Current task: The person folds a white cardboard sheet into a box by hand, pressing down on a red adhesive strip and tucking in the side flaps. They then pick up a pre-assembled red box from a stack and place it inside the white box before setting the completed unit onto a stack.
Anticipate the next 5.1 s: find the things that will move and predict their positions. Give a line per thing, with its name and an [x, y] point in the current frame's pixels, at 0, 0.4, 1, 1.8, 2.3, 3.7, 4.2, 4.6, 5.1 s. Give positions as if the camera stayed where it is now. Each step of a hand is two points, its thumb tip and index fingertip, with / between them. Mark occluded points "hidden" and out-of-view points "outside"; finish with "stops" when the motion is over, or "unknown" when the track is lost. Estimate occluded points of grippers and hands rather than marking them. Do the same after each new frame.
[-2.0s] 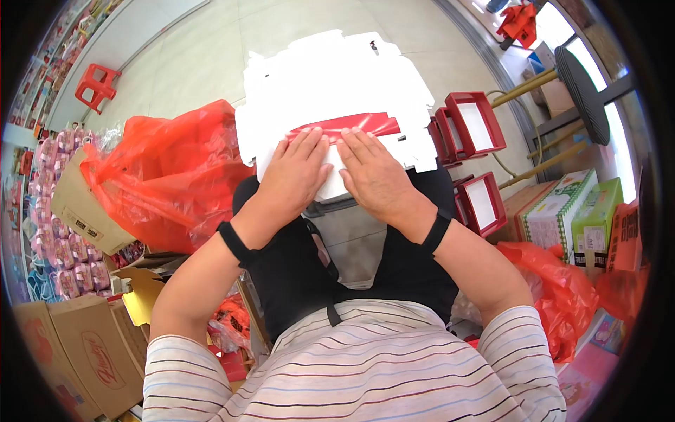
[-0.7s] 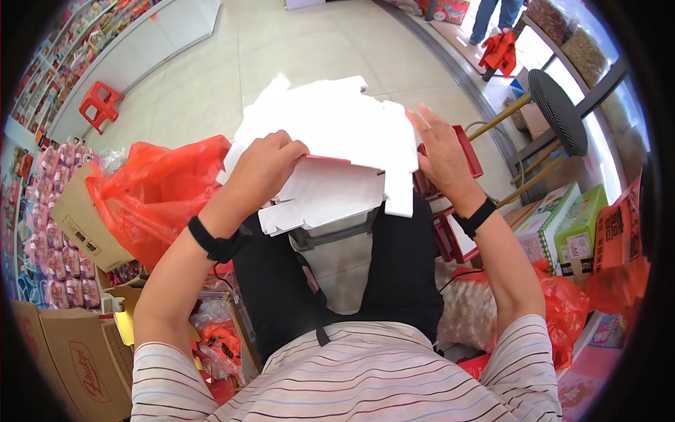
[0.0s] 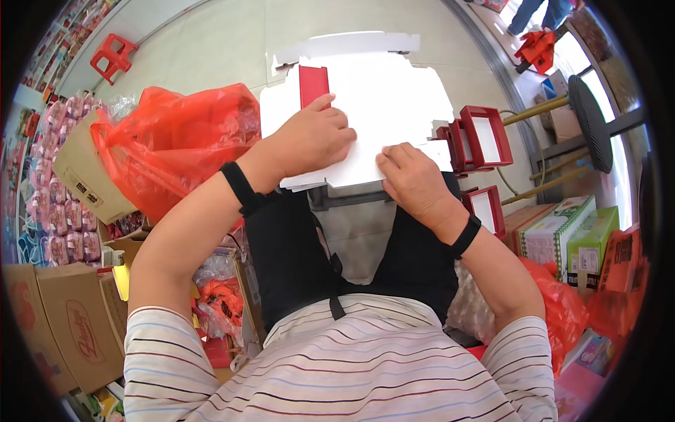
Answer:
red and white cardboard box: [359, 118] [356, 112] [359, 96] [357, 93] [356, 93] [357, 92] [360, 99] stops
left hand: [338, 146]/[347, 139] [326, 181]/[334, 161] [337, 126]/[323, 128] [336, 121]/[325, 123] [336, 122]/[323, 121] [340, 140]/[337, 132] [335, 130]/[328, 113] [350, 159]/[357, 134] [368, 170]/[372, 141]
right hand: [390, 179]/[383, 162] [387, 178]/[379, 160] [387, 126]/[396, 123] [382, 121]/[389, 114] [382, 121]/[392, 118] [398, 142]/[392, 133] [396, 133]/[391, 124] [366, 176]/[364, 146] [381, 172]/[378, 143]

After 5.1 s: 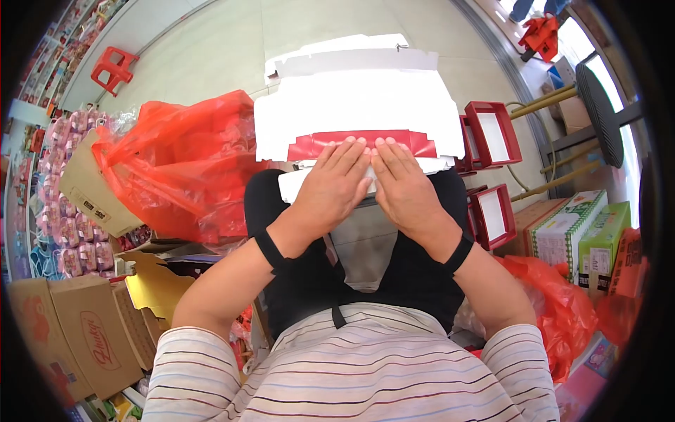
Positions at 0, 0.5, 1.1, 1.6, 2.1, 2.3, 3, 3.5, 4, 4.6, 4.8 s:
red and white cardboard box: [356, 109] [367, 102] [372, 119] [356, 117] [353, 98] [352, 98] [350, 95] [351, 96] [350, 96] [348, 81] [349, 79]
left hand: [366, 181]/[369, 151] [359, 155]/[361, 131] [306, 120]/[322, 116] [324, 169]/[314, 161] [337, 143]/[320, 152] [339, 139]/[325, 145] [338, 139]/[320, 142] [336, 143]/[322, 142] [338, 160]/[335, 144] [332, 128]/[328, 123] [333, 123]/[324, 111]
right hand: [379, 182]/[376, 151] [423, 175]/[418, 150] [427, 184]/[419, 175] [397, 186]/[397, 178] [386, 140]/[396, 137] [381, 139]/[394, 135] [378, 136]/[388, 130] [378, 138]/[392, 130] [377, 158]/[381, 141] [381, 115]/[386, 109] [379, 110]/[389, 100]

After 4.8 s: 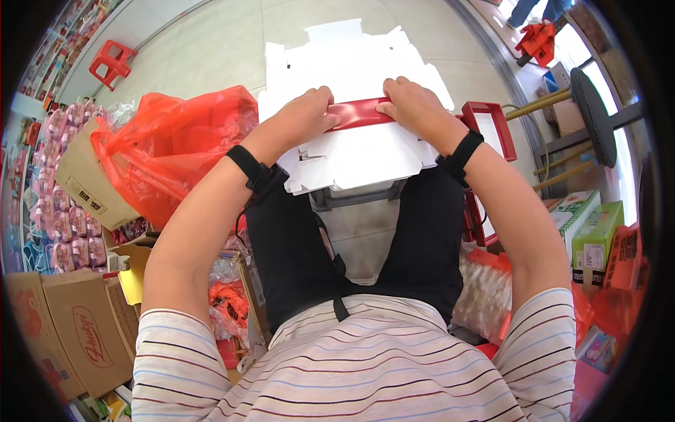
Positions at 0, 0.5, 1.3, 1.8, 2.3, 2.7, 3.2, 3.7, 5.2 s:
red and white cardboard box: [353, 74] [352, 78] [352, 75] [349, 77] [337, 97] [341, 127] [351, 123] [360, 128] [360, 131]
left hand: [338, 115]/[328, 104] [333, 142]/[349, 120] [310, 141]/[319, 115] [315, 106]/[306, 90] [362, 185]/[359, 180] [375, 267]/[375, 253] [288, 135]/[296, 120] [319, 143]/[326, 124] [325, 185]/[330, 152]
right hand: [381, 105]/[391, 96] [372, 142]/[367, 126] [403, 129]/[398, 121] [435, 95]/[430, 97] [408, 99]/[410, 99] [395, 115]/[407, 93] [405, 117]/[411, 85] [402, 120]/[395, 108] [409, 181]/[399, 157]

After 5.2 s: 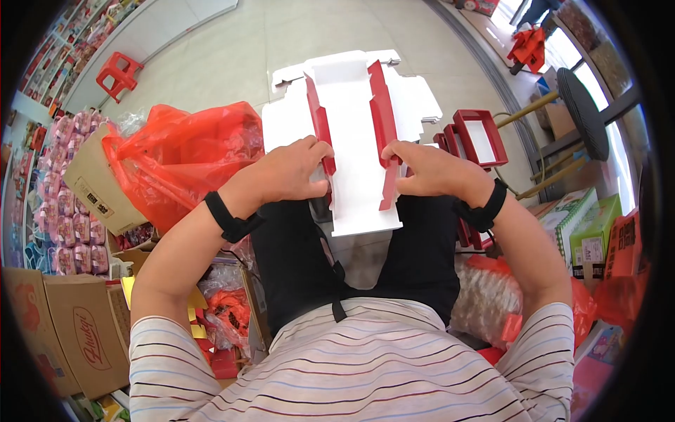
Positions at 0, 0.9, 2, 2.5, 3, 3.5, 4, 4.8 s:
red and white cardboard box: [353, 137] [357, 129] [362, 120] [364, 118] [363, 118] [363, 117] [369, 111] [371, 110]
left hand: [323, 186]/[327, 157] [334, 154]/[324, 153] [346, 147]/[339, 144] [350, 144]/[349, 142] [348, 140]/[348, 130] [323, 180]/[334, 160] [327, 157]/[350, 127] [337, 158]/[360, 141]
right hand: [400, 181]/[390, 161] [387, 149]/[393, 160] [388, 148]/[396, 148] [393, 147]/[392, 147] [392, 147]/[400, 149] [391, 147]/[398, 148] [391, 147]/[396, 147] [397, 167]/[399, 151]

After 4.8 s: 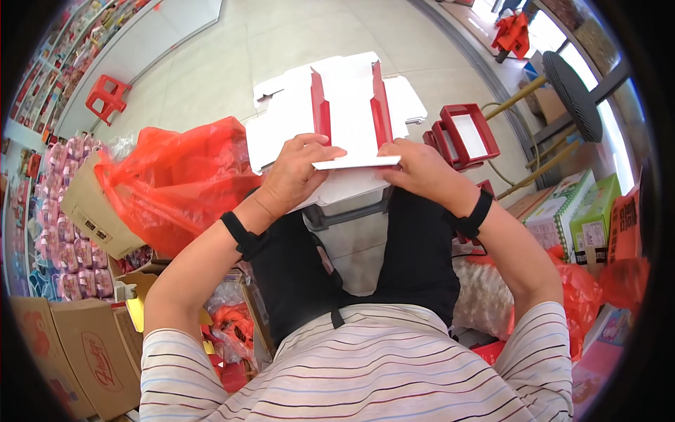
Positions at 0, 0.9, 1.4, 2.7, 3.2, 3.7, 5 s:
red and white cardboard box: [351, 118] [352, 108] [350, 110] [364, 107] [337, 122] [340, 143] [341, 135]
left hand: [321, 170]/[342, 152] [330, 147]/[333, 124] [333, 163]/[336, 151] [358, 136]/[343, 127] [322, 153]/[327, 149] [293, 176]/[305, 151] [329, 148]/[322, 147]
right hand: [383, 174]/[383, 157] [372, 146]/[383, 118] [379, 159]/[379, 150] [360, 167]/[354, 154] [381, 169]/[366, 157] [392, 154]/[367, 133] [370, 151]/[375, 152]

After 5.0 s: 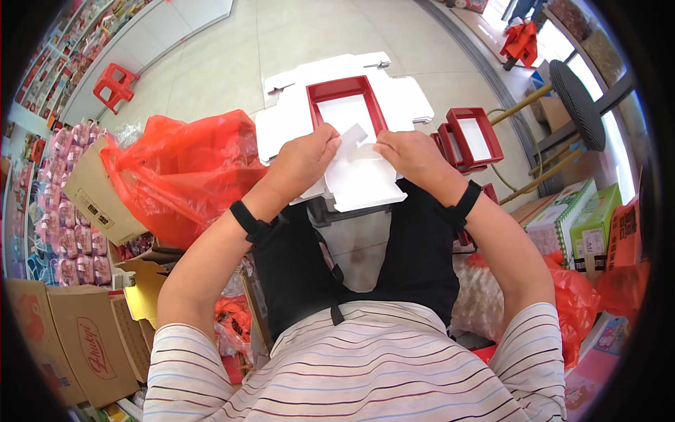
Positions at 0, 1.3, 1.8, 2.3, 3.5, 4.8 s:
red and white cardboard box: [350, 129] [350, 127] [347, 125] [347, 126] [362, 120] [365, 115]
left hand: [338, 141]/[331, 140] [340, 147]/[337, 146] [337, 147]/[338, 141] [315, 186]/[317, 165] [322, 170]/[348, 144] [338, 154]/[353, 143]
right hand: [377, 147]/[382, 148] [377, 148]/[378, 145] [379, 152]/[383, 148] [379, 151]/[384, 150] [390, 153]/[392, 153] [384, 152]/[386, 150]

